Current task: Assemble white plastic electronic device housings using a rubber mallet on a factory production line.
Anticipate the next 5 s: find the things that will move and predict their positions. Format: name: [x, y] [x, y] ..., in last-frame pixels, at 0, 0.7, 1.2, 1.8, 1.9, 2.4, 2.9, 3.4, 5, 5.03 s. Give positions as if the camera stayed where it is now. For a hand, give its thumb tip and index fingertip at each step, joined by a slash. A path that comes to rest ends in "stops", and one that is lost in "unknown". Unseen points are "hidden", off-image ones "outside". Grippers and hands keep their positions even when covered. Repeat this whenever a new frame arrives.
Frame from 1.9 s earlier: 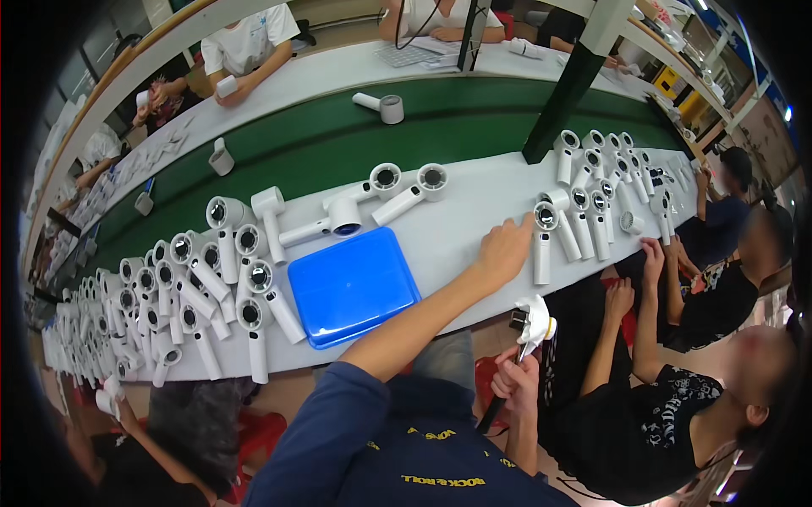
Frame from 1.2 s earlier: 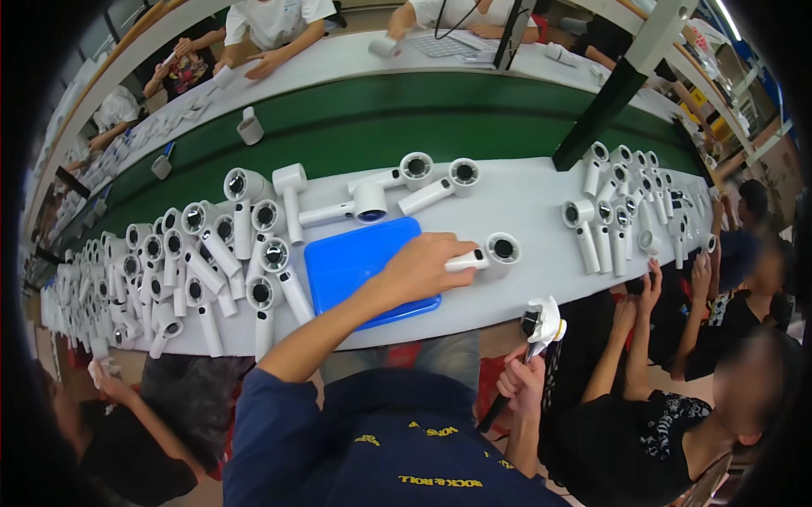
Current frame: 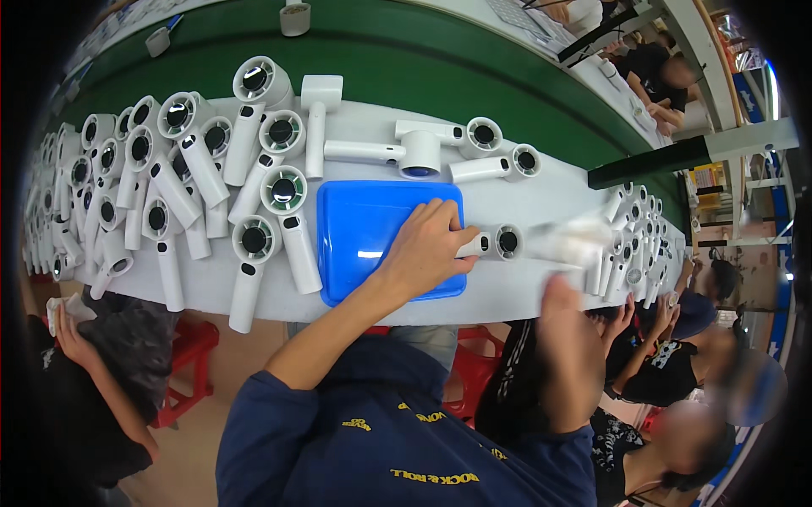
cloth-wrapped rubber mallet: [568, 264] [573, 232] [562, 246] [539, 263] [581, 262] [586, 266] [606, 337] [595, 321] [520, 341] [523, 346]
white handheld fan housing: [483, 243] [484, 242] [483, 241] [482, 241] [484, 241] [484, 247] [509, 313] [505, 323] hidden hidden
left hand: [471, 258]/[479, 235] [472, 258]/[481, 232] [472, 255]/[479, 231] [472, 257]/[478, 229] [471, 256]/[478, 230] [469, 257]/[482, 232] [488, 327]/[528, 296] [486, 339]/[517, 307] [592, 267]/[605, 257] [593, 272]/[604, 260]
right hand: [546, 279]/[551, 289] [558, 256]/[554, 277] [566, 257]/[556, 287] [541, 280]/[535, 305] [576, 281]/[558, 307] [579, 273]/[556, 278] [584, 357]/[575, 303] [574, 335]/[564, 298] [503, 349]/[491, 349] [506, 354]/[495, 353]

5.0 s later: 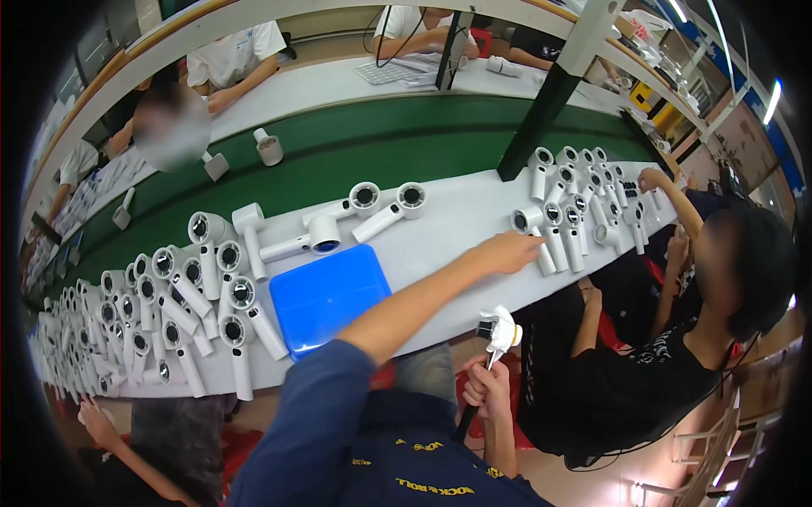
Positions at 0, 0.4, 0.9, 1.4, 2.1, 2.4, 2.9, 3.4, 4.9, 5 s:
cloth-wrapped rubber mallet: [494, 352] [517, 367] [485, 333] [500, 336] [492, 316] [483, 278] [467, 273] [489, 242] [500, 245] [460, 277]
white handheld fan housing: [535, 238] [521, 248] [428, 279] [441, 306] [407, 281] stops
left hand: [537, 257]/[546, 241] [518, 263]/[520, 245] [404, 293]/[418, 270] [432, 331]/[439, 299] [401, 293]/[403, 274] [400, 288]/[400, 269] stops
right hand: [479, 365]/[469, 368] [502, 377]/[493, 379] [474, 346]/[468, 352] [487, 345]/[480, 350] [481, 327]/[471, 331] [484, 292]/[477, 308] [469, 287]/[483, 306] [482, 264]/[490, 293] [487, 270]/[490, 294] [466, 285]/[478, 302]

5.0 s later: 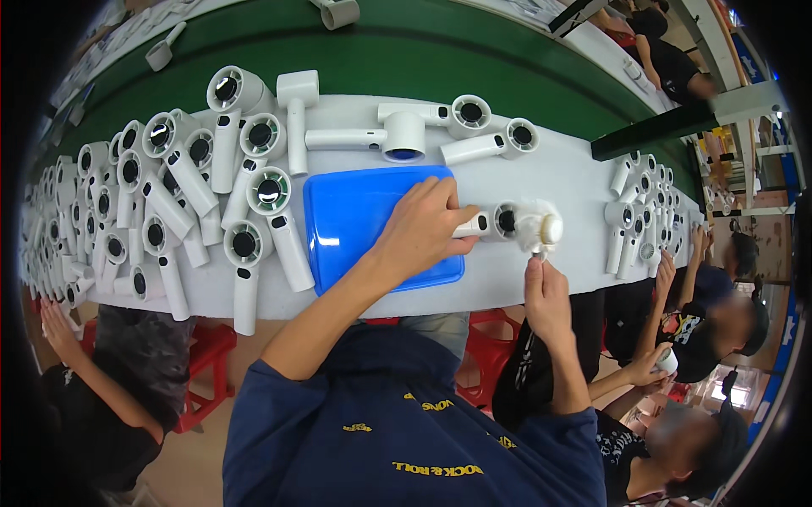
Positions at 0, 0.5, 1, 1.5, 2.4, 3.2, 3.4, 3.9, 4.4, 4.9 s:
cloth-wrapped rubber mallet: [538, 246] [549, 230] [553, 234] [552, 230] stops
white handheld fan housing: [481, 223] [482, 222] [477, 231] [461, 237] [372, 259] [150, 282] [97, 244] [50, 200] [82, 195] [81, 201]
left hand: [469, 238]/[480, 212] [471, 238]/[479, 212] [466, 239]/[473, 211] [468, 254]/[473, 221] [375, 286]/[396, 249] [151, 295]/[156, 275] [102, 257]/[99, 243] [58, 195]/[54, 197] [88, 195]/[78, 195] [90, 214]/[78, 211]
right hand: [546, 261]/[544, 279] [545, 245]/[538, 276] [560, 241]/[545, 265] [560, 238]/[545, 265] [556, 232]/[544, 254] [561, 226]/[550, 243] [562, 227]/[548, 241] [561, 230]/[543, 238] [558, 229]/[539, 232] [557, 227]/[542, 238]

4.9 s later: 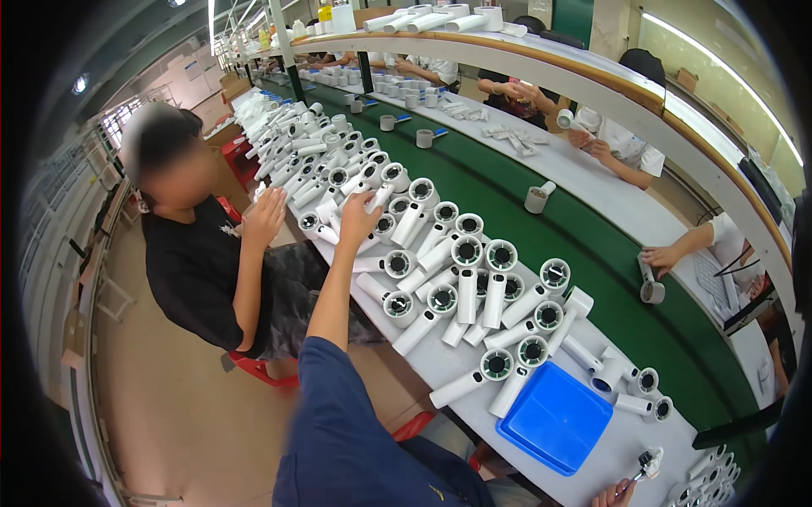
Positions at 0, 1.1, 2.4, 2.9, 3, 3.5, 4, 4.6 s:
cloth-wrapped rubber mallet: [638, 475] outside outside outside outside outside outside [623, 489]
white handheld fan housing: outside outside [606, 449] stops
left hand: [382, 209]/[375, 194] [656, 448]/[677, 457] [593, 455]/[612, 444] stops
right hand: [641, 478]/[627, 481] outside outside outside outside outside outside [617, 502]/outside

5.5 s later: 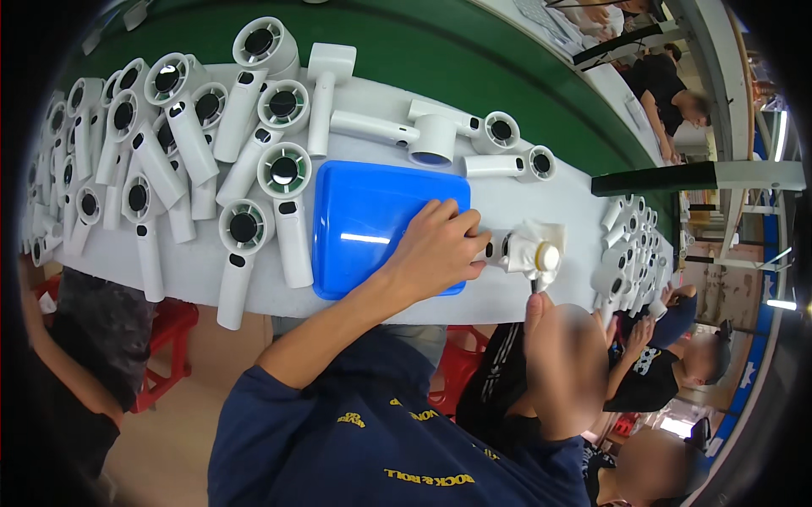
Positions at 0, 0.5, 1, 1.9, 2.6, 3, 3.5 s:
cloth-wrapped rubber mallet: [537, 274] [597, 256] [549, 276] [623, 281] [603, 314] [628, 350] [588, 297]
white handheld fan housing: [487, 250] [488, 250] [490, 248] [492, 249] [523, 305] [540, 319] [482, 312]
left hand: [479, 264]/[489, 239] [477, 262]/[487, 238] [477, 264]/[487, 239] [482, 265]/[491, 240] [493, 309]/[531, 290] [508, 326]/[545, 297] [478, 334]/[495, 298]
right hand: [540, 295]/[540, 315] [586, 283]/[571, 309] [556, 296]/[545, 317] [589, 301]/[576, 313] [571, 330]/[569, 292] [575, 368]/[582, 328] [548, 317]/[545, 287]

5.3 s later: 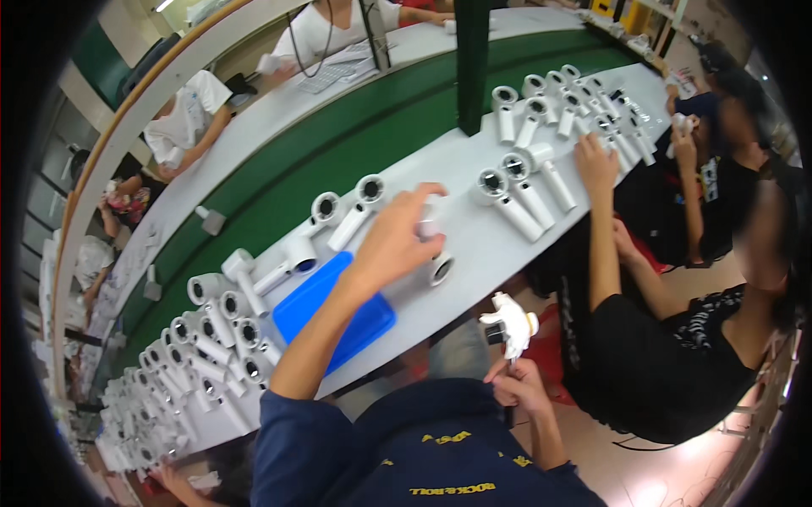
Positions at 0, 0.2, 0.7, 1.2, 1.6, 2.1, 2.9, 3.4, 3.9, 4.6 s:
cloth-wrapped rubber mallet: [511, 349] [491, 331] [449, 297] [434, 257] [444, 246] [440, 222] [444, 253] [471, 220] [423, 254] [457, 270]
white handheld fan housing: [431, 250] [378, 270] [372, 281] [372, 285] [374, 285] [377, 284] [374, 284] [377, 284] [373, 281] [382, 323]
left hand: [444, 238]/[441, 204] [365, 277]/[354, 267] [371, 293]/[361, 271] [376, 299]/[368, 278] [379, 298]/[371, 275] [381, 299]/[372, 277] [379, 296]/[371, 275] [381, 297]/[372, 274] [378, 298]/[371, 275] [382, 333]/[373, 300]
right hand: [497, 380]/[490, 380] [483, 364]/[478, 366] [458, 309]/[447, 327] [448, 274]/[471, 291] [458, 269]/[479, 288] [443, 259]/[467, 276] [455, 271]/[477, 282] [461, 261]/[474, 286] [435, 272]/[454, 287] [427, 328]/[414, 287]

